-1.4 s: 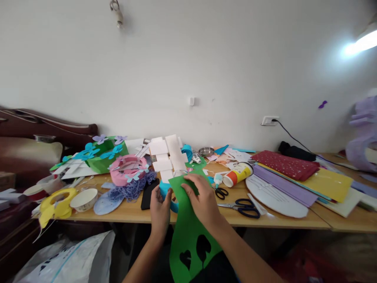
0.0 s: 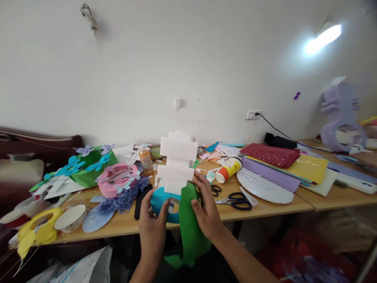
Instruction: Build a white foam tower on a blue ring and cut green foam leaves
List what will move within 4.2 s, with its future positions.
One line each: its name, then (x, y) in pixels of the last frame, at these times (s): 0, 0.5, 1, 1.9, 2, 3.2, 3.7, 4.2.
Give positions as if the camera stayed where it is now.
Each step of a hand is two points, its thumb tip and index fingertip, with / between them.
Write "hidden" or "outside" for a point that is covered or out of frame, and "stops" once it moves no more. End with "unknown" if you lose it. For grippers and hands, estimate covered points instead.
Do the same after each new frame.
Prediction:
white foam tower on blue ring: (176, 178) (166, 177) (156, 199) (153, 186) (157, 185) (160, 194) (146, 208) (156, 212)
green foam sheet with leaf cutouts: (191, 228) (188, 234) (194, 237) (203, 226) (202, 229) (206, 241) (199, 236) (198, 230)
left hand: (167, 199)/(156, 191) (167, 207)/(157, 196) unknown
right hand: (191, 199)/(190, 181) (185, 204)/(195, 179) (184, 214)/(189, 184) (191, 221)/(185, 176) (189, 226)/(181, 177) (179, 239)/(179, 173) (176, 239)/(176, 187) (181, 235)/(176, 199)

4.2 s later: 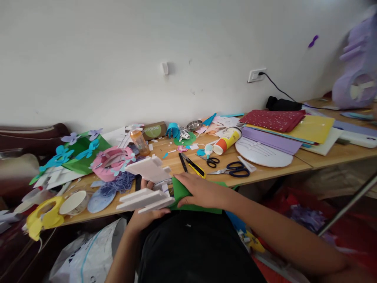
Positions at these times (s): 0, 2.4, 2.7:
white foam tower on blue ring: (151, 192) (166, 163) (160, 166)
green foam sheet with leaf cutouts: (194, 203) (199, 213) (200, 213)
left hand: (168, 204)/(157, 177) (163, 194)/(156, 180) (162, 198)/(152, 180)
right hand: (177, 209)/(171, 177) (173, 194)/(173, 168) (167, 201)/(169, 167)

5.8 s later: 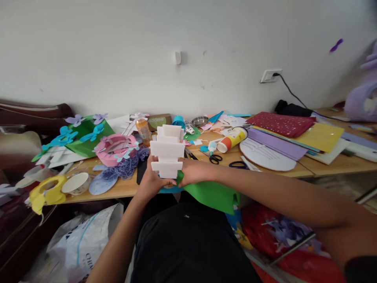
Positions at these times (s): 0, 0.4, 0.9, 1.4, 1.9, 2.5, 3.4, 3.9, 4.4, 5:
white foam tower on blue ring: (167, 160) (163, 161) (164, 165) (144, 162) (126, 185) (128, 234) (153, 241) (149, 239) (134, 226) (132, 205)
green foam sheet with leaf cutouts: (209, 194) (204, 192) (209, 194) (192, 192) (194, 211) (178, 221) (186, 223) (188, 219) (186, 220) (183, 218)
left hand: (177, 180)/(162, 158) (172, 180)/(166, 167) (173, 184)/(172, 179) (163, 181)/(155, 172) (152, 206)/(136, 174) (142, 231)/(134, 193) (148, 230)/(153, 205) (141, 229)/(148, 200) unknown
right hand: (179, 188)/(166, 174) (177, 183)/(172, 161) (180, 189)/(173, 172) (191, 197)/(192, 172) (188, 194)/(186, 176) (161, 266)/(163, 200) (174, 245)/(166, 212) (174, 245)/(166, 203) (174, 244)/(168, 194) (167, 235)/(164, 202)

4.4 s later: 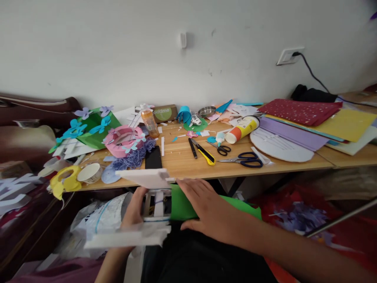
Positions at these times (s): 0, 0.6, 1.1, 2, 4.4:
white foam tower on blue ring: (144, 212) (141, 193) (146, 186) (169, 175) (186, 133)
green foam sheet with leaf cutouts: (194, 208) (191, 206) (190, 208) (210, 211) (106, 159)
right hand: (183, 230)/(176, 183) (176, 221)/(172, 190) (179, 217)/(171, 185) (181, 202)/(175, 181) (170, 159)/(172, 134)

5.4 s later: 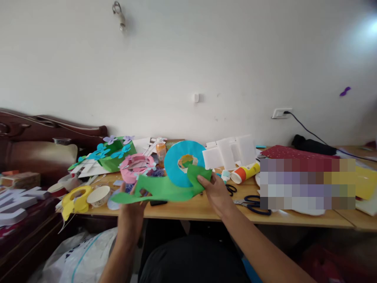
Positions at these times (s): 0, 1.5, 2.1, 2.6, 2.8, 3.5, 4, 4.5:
white foam tower on blue ring: (205, 159) (170, 222) (150, 204) (139, 224) (132, 228) (131, 226) (124, 205) (135, 189)
green foam sheet with leaf cutouts: (162, 189) (238, 272) (218, 213) (212, 211) (215, 214) (206, 218) (199, 215) (178, 222)
right hand: (198, 176)/(196, 169) (196, 254)/(188, 228) (184, 219)/(180, 196) (178, 218)/(179, 195) (179, 218)/(179, 196) (175, 219)/(177, 206) (169, 223)/(167, 203) (172, 214)/(169, 199)

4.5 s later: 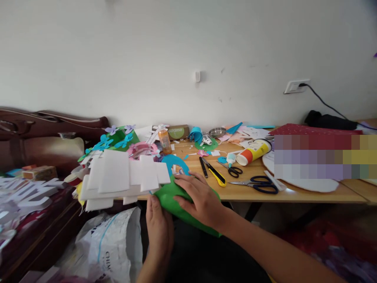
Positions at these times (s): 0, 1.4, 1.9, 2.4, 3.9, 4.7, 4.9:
white foam tower on blue ring: (138, 176) (163, 154) (167, 153) (168, 151) (181, 157) (182, 159) (179, 154)
left hand: (153, 195)/(159, 188) (167, 180)/(167, 171) (180, 184)/(170, 169) (177, 185)/(170, 172) (189, 200)/(178, 169) (186, 205)/(178, 170) (186, 202)/(176, 164)
right hand: (177, 197)/(173, 183) (182, 180)/(186, 169) (188, 178)/(189, 168) (190, 178)/(184, 164) (195, 201)/(189, 168) (199, 201)/(192, 167) (198, 200)/(192, 163)

